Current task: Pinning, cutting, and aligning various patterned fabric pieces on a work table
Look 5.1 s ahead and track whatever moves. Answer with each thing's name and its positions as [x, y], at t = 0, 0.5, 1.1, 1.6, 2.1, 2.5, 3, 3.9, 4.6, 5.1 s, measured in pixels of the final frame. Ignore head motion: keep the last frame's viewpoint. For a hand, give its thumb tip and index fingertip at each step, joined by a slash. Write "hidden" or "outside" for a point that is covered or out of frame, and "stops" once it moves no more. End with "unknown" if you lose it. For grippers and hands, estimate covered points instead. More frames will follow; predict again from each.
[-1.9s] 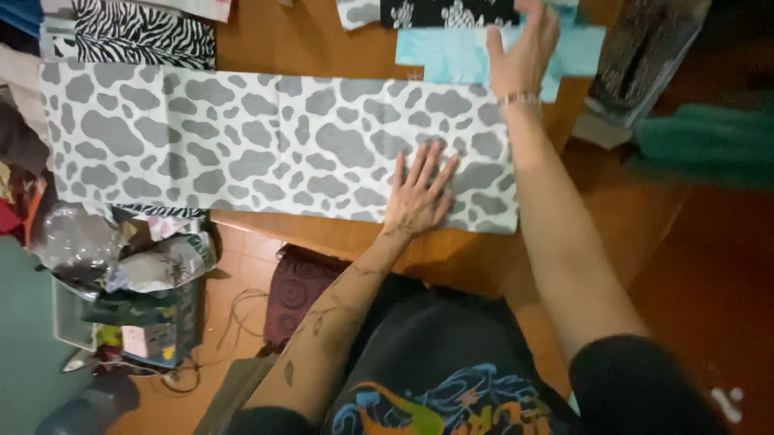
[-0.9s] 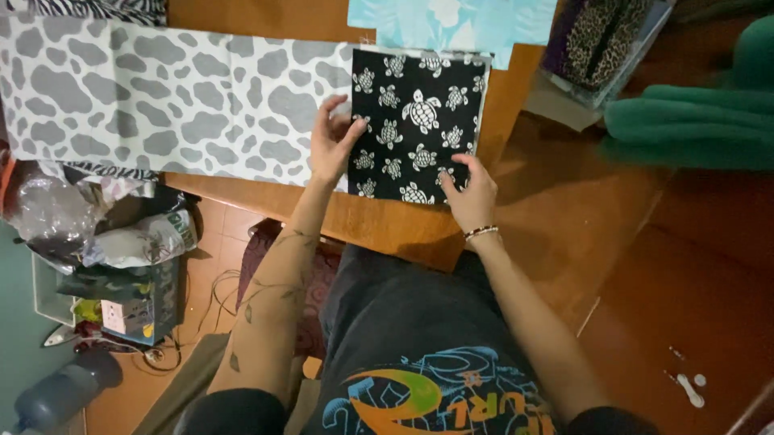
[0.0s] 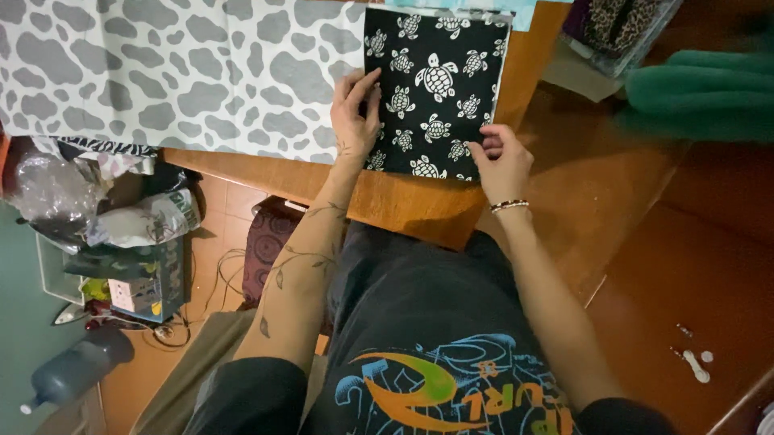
left hand: [375, 88]/[377, 70] [387, 93]/[380, 67] [387, 93]/[379, 67] [390, 94]/[381, 68] [387, 95]/[382, 69] [388, 96]/[382, 69] [389, 95]/[382, 69] [437, 113]/[448, 83] [432, 166]/[423, 128] [398, 178]/[401, 145]
right hand: [469, 145]/[479, 134] [467, 147]/[478, 134] [474, 143]/[480, 134] [474, 146]/[487, 130] [466, 160]/[472, 65] [470, 175]/[471, 67] [466, 174]/[470, 66] [463, 176]/[466, 67] [468, 177]/[468, 67] [469, 182]/[466, 69]

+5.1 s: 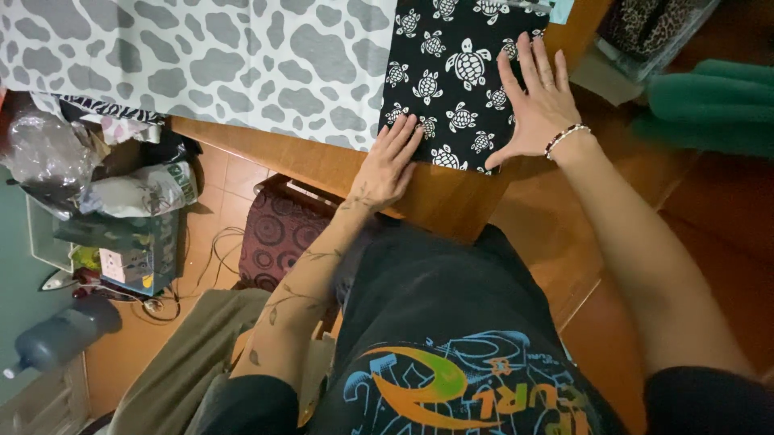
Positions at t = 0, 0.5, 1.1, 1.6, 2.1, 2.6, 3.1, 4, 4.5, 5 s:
translucent blue ruler: hidden hidden hidden hidden hidden outside outside [477, 13] [480, 14] [489, 15]
left hand: [414, 162]/[422, 128] [387, 167]/[391, 152] [422, 137]/[413, 133] [496, 74]/[492, 24] [508, 73]/[466, 21] [484, 34]/[460, 11] [487, 28]/[445, 17] [485, 24]/[439, 0] [487, 25]/[441, 1] [485, 26]/[446, 4]
right hand: [489, 172]/[499, 51] [490, 173]/[500, 52] [489, 172]/[499, 51] [491, 171]/[500, 53] outside outside [537, 1]/outside [555, 35]/[562, 12] [560, 33]/[569, 6] [563, 24]/[570, 6]

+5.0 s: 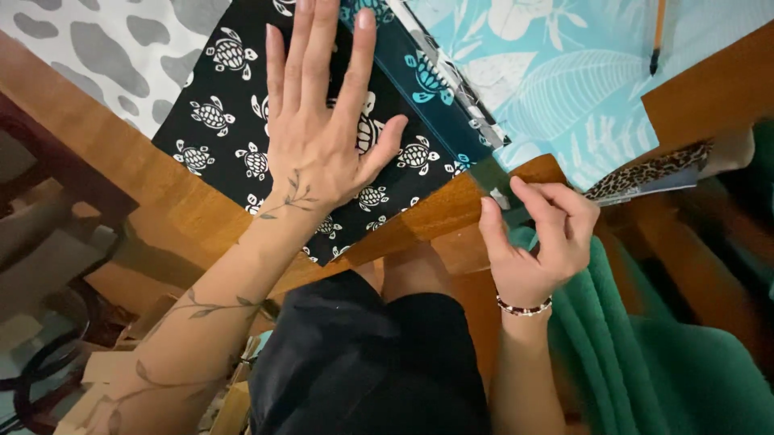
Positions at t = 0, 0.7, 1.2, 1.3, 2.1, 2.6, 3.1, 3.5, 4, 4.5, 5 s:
left hand: [407, 110]/[371, 23] [408, 112]/[369, 25] [407, 111]/[367, 25] [407, 111]/[368, 27] [409, 109]/[370, 27] [407, 110]/[368, 26] [408, 109]/[363, 23] [406, 112]/[355, 23] [407, 114]/[368, 24] stops

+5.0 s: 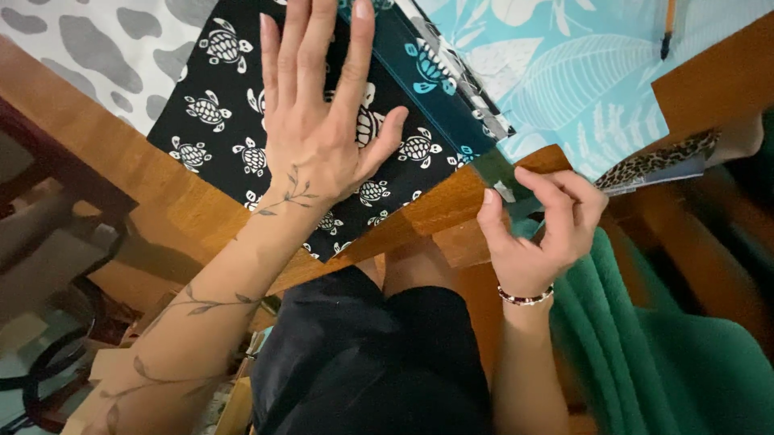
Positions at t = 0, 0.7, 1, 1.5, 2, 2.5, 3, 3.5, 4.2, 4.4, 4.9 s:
translucent blue ruler: [433, 82] [431, 84] [431, 85] [431, 85] [429, 85] [431, 54] stops
orange pen with clear cap: [670, 22] [670, 22] [670, 22] [670, 22] [670, 22] [670, 22] outside outside outside outside outside
left hand: [407, 101]/[367, 13] [406, 98]/[365, 15] [407, 100]/[366, 15] [406, 99]/[365, 15] [404, 98]/[363, 14] [409, 97]/[364, 15] [420, 103]/[367, 8] [385, 106]/[336, 15] [356, 97]/[340, 35] [357, 100]/[343, 35] [351, 98]/[339, 29]
right hand: [497, 182]/[522, 170] [498, 181]/[521, 170] [499, 179]/[521, 172] [499, 181]/[521, 171] [496, 181]/[521, 171] [531, 190]/[553, 184] outside [511, 16]/[517, 7] outside outside outside

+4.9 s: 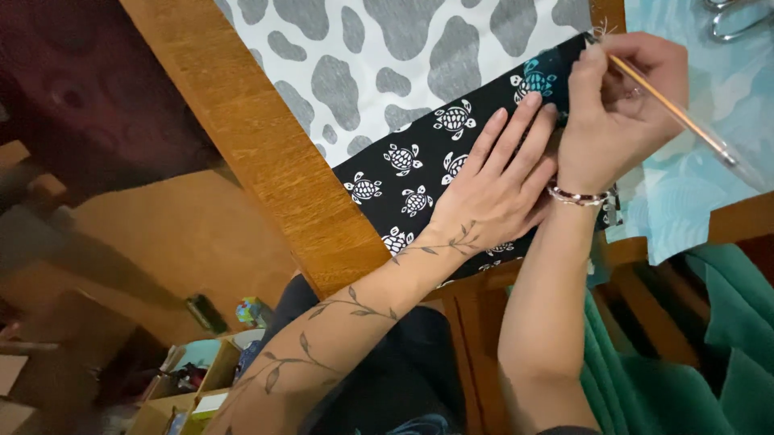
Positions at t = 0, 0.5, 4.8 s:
translucent blue ruler: [556, 109] [556, 109] [385, 245]
orange pen with clear cap: [675, 111] [625, 177] hidden
left hand: [564, 188]/[560, 136] [576, 212]/[560, 131] [439, 276]/[350, 214]
right hand: [599, 45]/[606, 49] [598, 181]/[579, 88] unknown

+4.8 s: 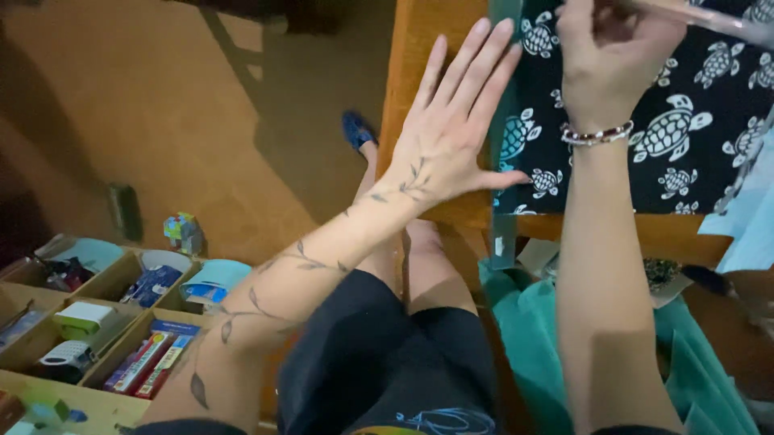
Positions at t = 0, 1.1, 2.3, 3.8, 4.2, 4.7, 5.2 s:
translucent blue ruler: [508, 121] [504, 119] [575, 252] [712, 3] [680, 8] [687, 6] [690, 5]
orange pen with clear cap: hidden [672, 27] outside [744, 114] [727, 123] [734, 114] [736, 113]
left hand: [538, 185]/[520, 46] [528, 179]/[524, 47] [577, 248]/[591, 251] [677, 77]/outside [678, 72]/outside stops

